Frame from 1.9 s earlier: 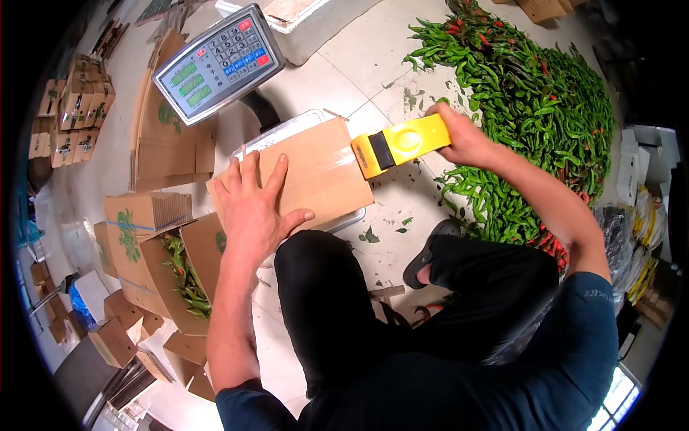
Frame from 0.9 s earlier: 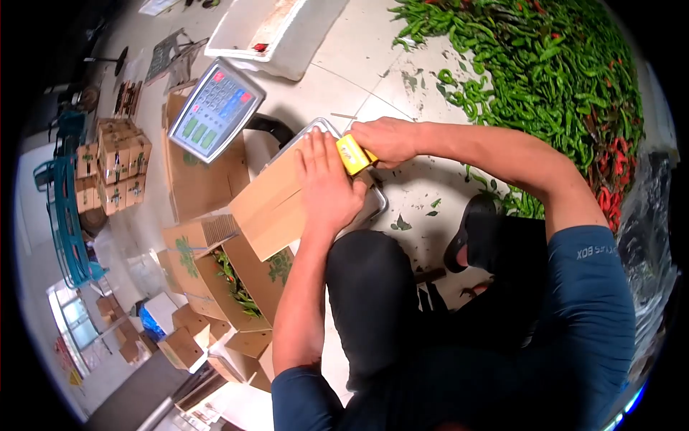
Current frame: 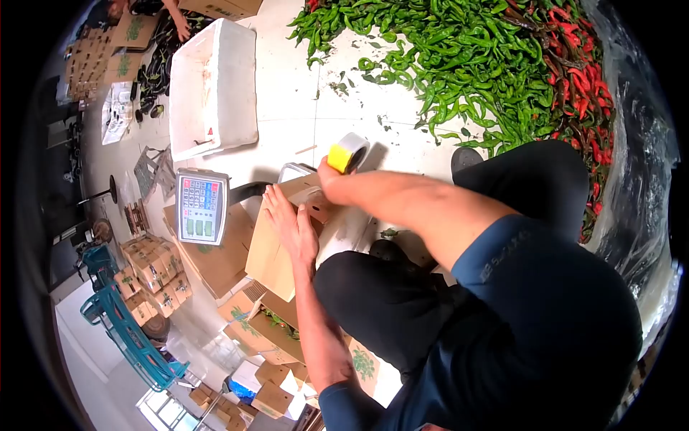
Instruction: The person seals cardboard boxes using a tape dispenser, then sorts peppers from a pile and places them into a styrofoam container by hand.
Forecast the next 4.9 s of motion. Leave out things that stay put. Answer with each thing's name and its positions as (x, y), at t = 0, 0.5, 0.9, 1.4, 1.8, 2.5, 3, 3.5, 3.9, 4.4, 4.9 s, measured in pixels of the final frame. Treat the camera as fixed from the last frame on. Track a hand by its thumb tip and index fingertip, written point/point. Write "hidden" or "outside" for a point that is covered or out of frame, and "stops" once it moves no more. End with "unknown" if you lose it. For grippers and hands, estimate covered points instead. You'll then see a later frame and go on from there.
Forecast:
brown cardboard box: (293, 235) (294, 232) (287, 243) (302, 242) (308, 232) (300, 237) (289, 197) (299, 114) (316, 101) stops
yellow tape dispenser: (346, 154) (400, 165) (400, 158) stops
left hand: (302, 205)/(275, 184) (286, 210)/(261, 200) (279, 226)/(252, 223) (286, 275)/(288, 265) (309, 269)/(314, 267) (278, 283)/(281, 279) (278, 255)/(283, 250) (286, 146)/(294, 138) (325, 122)/(335, 127) (332, 120)/(356, 125) (450, 126)/(451, 133)
right hand: (353, 169)/(352, 165) (379, 162)/(383, 149) (258, 206)/(255, 188) (301, 184)/(299, 181) (314, 185)/(328, 198) (334, 213)/(347, 209) (488, 53)/(498, 59) (427, 159)/(430, 151) (415, 158)/(413, 151) (444, 119)/(449, 110) (530, 29)/(529, 13)

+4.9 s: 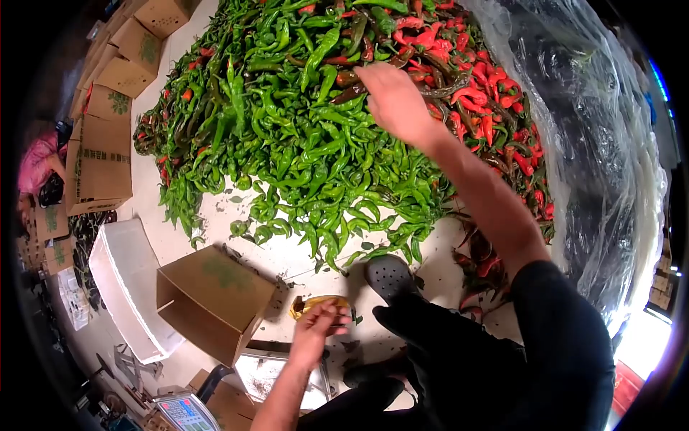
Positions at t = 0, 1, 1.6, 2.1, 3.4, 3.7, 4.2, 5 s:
bunch of brown, red and green peppers: hidden hidden (396, 85) (379, 93) (425, 151) (398, 158) (366, 191) (366, 196)
left hand: (331, 307)/(339, 302) (384, 267)/(392, 262) (388, 284)/(393, 280) (399, 298)/(401, 292) (396, 215)/(411, 200) (385, 216)/(383, 193) (355, 197)/(356, 189) (379, 216)/(367, 191)
right hand: (374, 93)/(362, 72) (440, 88)/(447, 83) (416, 103)/(419, 93) (395, 122)/(395, 103) (434, 158)/(422, 137) (402, 193)/(389, 153) (375, 229)/(367, 208) (371, 224)/(370, 210)

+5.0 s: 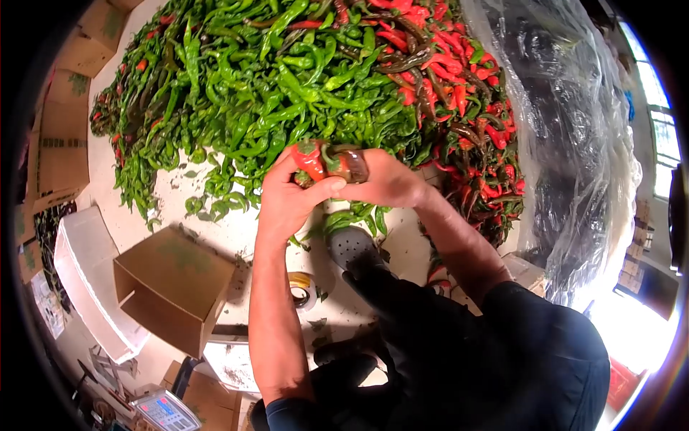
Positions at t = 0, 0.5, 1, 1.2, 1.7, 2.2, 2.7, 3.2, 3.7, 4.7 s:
white styrofoam container: (91, 282) (91, 282) (91, 282) (91, 282) (91, 282) (96, 293) (83, 284) hidden (231, 137) (249, 159)
bunch of brown, red and green peppers: (328, 163) (298, 206) (240, 250) (185, 283) (146, 332) hidden hidden hidden (312, 233) (312, 233)
handful of red and dark peppers: hidden hidden hidden hidden hidden hidden (412, 59) (417, 62) (455, 83) (312, 235)
left hand: (343, 183)/(329, 156) (302, 201)/(300, 185) (184, 293)/(174, 247) (130, 333)/(121, 305) (128, 361)/(126, 355) (118, 334)/(120, 340) (104, 337)/(97, 342) unknown
right hand: (334, 193)/(333, 177) (335, 239)/(325, 200) (386, 93)/(382, 55) (411, 84)/(400, 51) (408, 79)/(406, 58) (409, 76)/(407, 60) (414, 86)/(412, 70) (417, 86)/(421, 71) (500, 88)/(494, 88) (464, 292)/(461, 286)

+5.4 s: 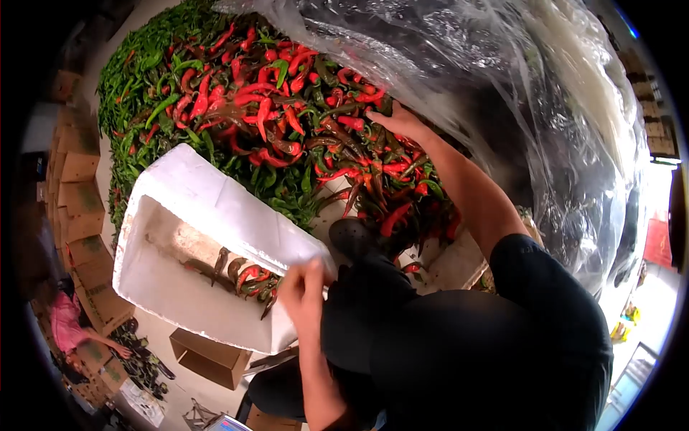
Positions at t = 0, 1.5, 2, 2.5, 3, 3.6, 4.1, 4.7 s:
white styrofoam container: (215, 248) (200, 250) stops
small bunch of red and green peppers: (379, 108) (189, 280) (222, 267) stops
bunch of red and brown peppers: hidden hidden (272, 127) (272, 127) (272, 127) (275, 120) (286, 122) (304, 135)
orange-green pepper: hidden hidden hidden hidden hidden hidden (254, 145) (259, 158)
left hand: (318, 262)/(323, 271) (177, 314)/(163, 287) (310, 223)/(299, 205) (256, 161)/(245, 162) (224, 141)/(242, 146) (249, 130)/(254, 125) (270, 139)/(269, 134) (266, 148)/(273, 145)
right hand: (369, 119)/(395, 102) (190, 320)/(156, 271) (281, 177)/(291, 132) (281, 145)/(295, 113) (288, 113)/(307, 96) (272, 120)/(284, 93) (283, 129)/(282, 110) (301, 148)/(299, 137)

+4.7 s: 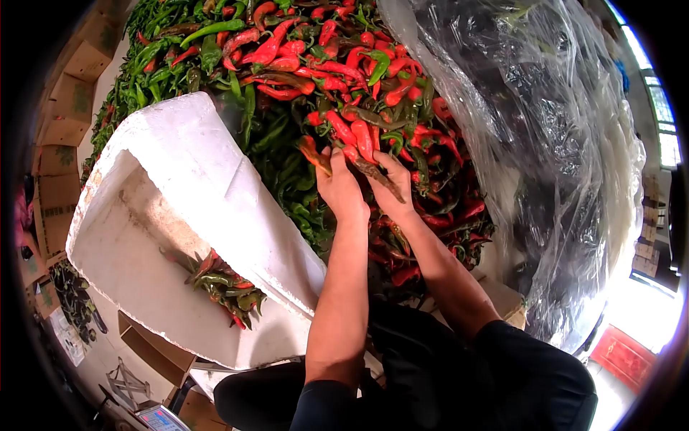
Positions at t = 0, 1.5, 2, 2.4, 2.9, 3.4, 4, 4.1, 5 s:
bunch of red and brown peppers: (358, 145) (198, 272) (210, 263) stops
orange-green pepper: (314, 156) (140, 324) (249, 331) (364, 252) hidden hidden hidden hidden hidden
curved red pepper: hidden (375, 154) (348, 124) (426, 285) hidden hidden hidden hidden hidden
long brownish pepper: hidden hidden hidden hidden (364, 197) (364, 197) (379, 215) (408, 246) hidden
left hand: (330, 149)/(338, 148) (161, 337)/(136, 318) (289, 355)/(288, 335) (371, 294)/(363, 293) (397, 308)/(394, 299) (377, 275)/(378, 271) (383, 270)/(385, 267) (379, 270)/(381, 267) (354, 232)/(342, 229)
right hand: (366, 167)/(370, 153) (230, 348)/(206, 327) (336, 135)/(353, 134) (403, 259)/(395, 257) (517, 335)/(520, 321) (412, 247)/(415, 227) (392, 227)/(398, 217) (420, 257)/(429, 248) (400, 192)/(394, 181)

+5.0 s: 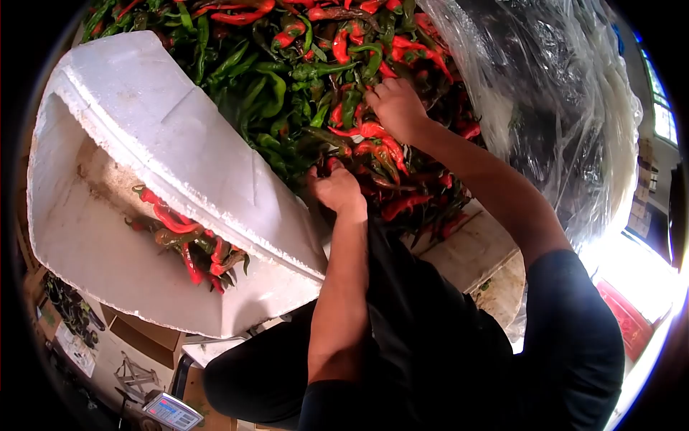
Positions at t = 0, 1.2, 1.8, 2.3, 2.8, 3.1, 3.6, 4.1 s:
large handful of red peppers: (357, 153) (359, 170) (357, 148) (357, 161) (361, 168) (367, 164) (66, 247) (193, 231)
left hand: (334, 162)/(320, 160) (345, 184)/(348, 183) (365, 176)/(356, 169) (369, 182)/(364, 173) (358, 175)/(356, 161) (382, 187)/(361, 161) (116, 346)/(54, 283) (137, 288)/(122, 263)
right hand: (384, 111)/(375, 98) (368, 148)/(354, 137) (371, 136)/(378, 129) (359, 166)/(351, 136) (357, 168)/(359, 156) (381, 179)/(366, 148) (127, 361)/(104, 255) (282, 146)/(300, 147)

